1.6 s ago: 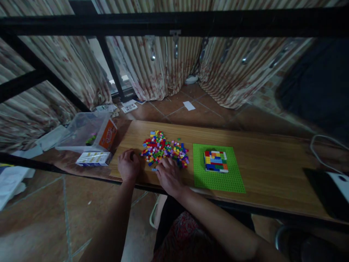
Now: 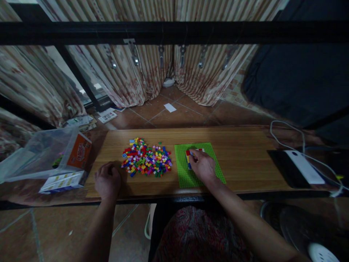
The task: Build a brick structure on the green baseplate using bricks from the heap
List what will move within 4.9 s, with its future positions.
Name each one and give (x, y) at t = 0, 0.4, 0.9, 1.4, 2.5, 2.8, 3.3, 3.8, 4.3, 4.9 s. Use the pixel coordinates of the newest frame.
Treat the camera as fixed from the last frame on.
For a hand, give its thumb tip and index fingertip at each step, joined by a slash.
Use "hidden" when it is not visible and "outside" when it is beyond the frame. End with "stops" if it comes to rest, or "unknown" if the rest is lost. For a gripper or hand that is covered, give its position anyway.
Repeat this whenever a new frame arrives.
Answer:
right hand: (191, 156)/(189, 152) (192, 157)/(190, 153) (191, 156)/(190, 153) (196, 145)/(193, 143) (191, 152)/(189, 153) (192, 150)/(189, 153) (191, 160)/(188, 154) (169, 158)/(167, 155) (147, 162)/(146, 161) (146, 159)/(147, 159)

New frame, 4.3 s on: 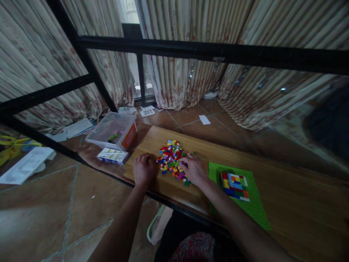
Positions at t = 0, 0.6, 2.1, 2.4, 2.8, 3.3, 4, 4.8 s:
small lavender brick: hidden hidden (221, 183) (225, 189) (232, 192) (224, 172) (224, 171) (229, 173)
left hand: (149, 160)/(151, 157) (148, 158)/(149, 155) (172, 167)/(170, 158) (227, 195)/(233, 189) (230, 190)/(234, 189) (224, 173)/(226, 166) (223, 175)/(229, 174) (229, 194)/(225, 173)
right hand: (180, 165)/(178, 163) (179, 162)/(179, 162) (227, 182)/(220, 179) (231, 191)/(223, 188) (245, 193)/(237, 192) (261, 187)/(252, 186) (226, 170)/(222, 169) (251, 172)/(240, 171)

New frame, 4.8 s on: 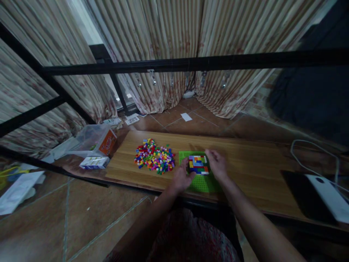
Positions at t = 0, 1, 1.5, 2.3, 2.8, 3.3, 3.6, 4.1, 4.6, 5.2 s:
small gray brick: hidden hidden hidden (145, 158) (149, 156) (185, 157) (190, 157) stops
left hand: (194, 173)/(190, 158) (134, 164)/(135, 159) (141, 160)/(144, 157) (147, 161)/(146, 159) (155, 156)/(153, 157) (186, 157)/(187, 159) (189, 156)/(191, 157) (190, 156)/(191, 156) (190, 156)/(192, 157) (191, 157)/(192, 159)
right hand: (205, 152)/(202, 153) (202, 165)/(207, 157) (203, 165)/(207, 158) stops

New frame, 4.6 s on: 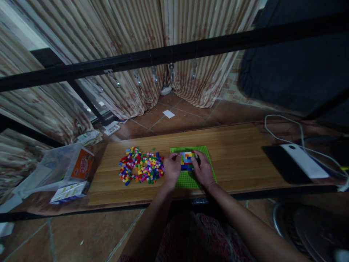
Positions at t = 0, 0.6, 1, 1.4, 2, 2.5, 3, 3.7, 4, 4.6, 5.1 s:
small pale brick: hidden hidden hidden hidden hidden hidden (129, 168) (180, 163) stops

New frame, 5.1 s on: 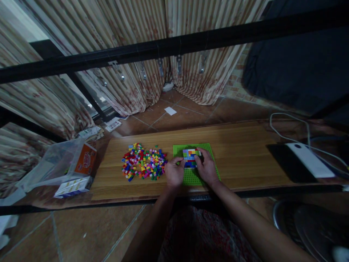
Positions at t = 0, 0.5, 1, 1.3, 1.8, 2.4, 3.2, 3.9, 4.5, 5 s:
lime green brick: hidden hidden hidden hidden hidden hidden hidden hidden (136, 165) (168, 172)
left hand: (184, 160)/(185, 159) (184, 160)/(185, 161) (183, 156)/(184, 164) (184, 156)/(185, 163) (184, 156)/(184, 164) (142, 175)/(145, 178) (119, 177)/(122, 169) (121, 173)/(125, 168) stops
right hand: (197, 156)/(196, 149) (196, 156)/(196, 149) (197, 155)/(196, 149) (197, 155)/(196, 149) (197, 156)/(196, 149) (198, 154)/(198, 148) (162, 181)/(159, 178) (147, 170)/(145, 170) (142, 168)/(141, 164) (172, 172)/(171, 167)

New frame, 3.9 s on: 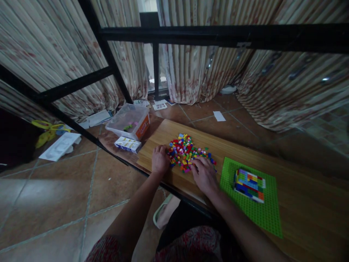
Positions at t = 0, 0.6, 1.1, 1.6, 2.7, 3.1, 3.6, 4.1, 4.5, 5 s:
lime green brick: hidden (191, 155) (233, 186) (266, 192) (266, 184) (262, 179) stops
right hand: (192, 164)/(189, 163) (190, 160)/(190, 156) (231, 188)/(228, 180) (263, 192)/(259, 188) (264, 180)/(261, 177) (253, 176)/(261, 173) (249, 176)/(257, 174) (263, 179)/(262, 174) (273, 191)/(270, 184) (200, 179)/(195, 176)

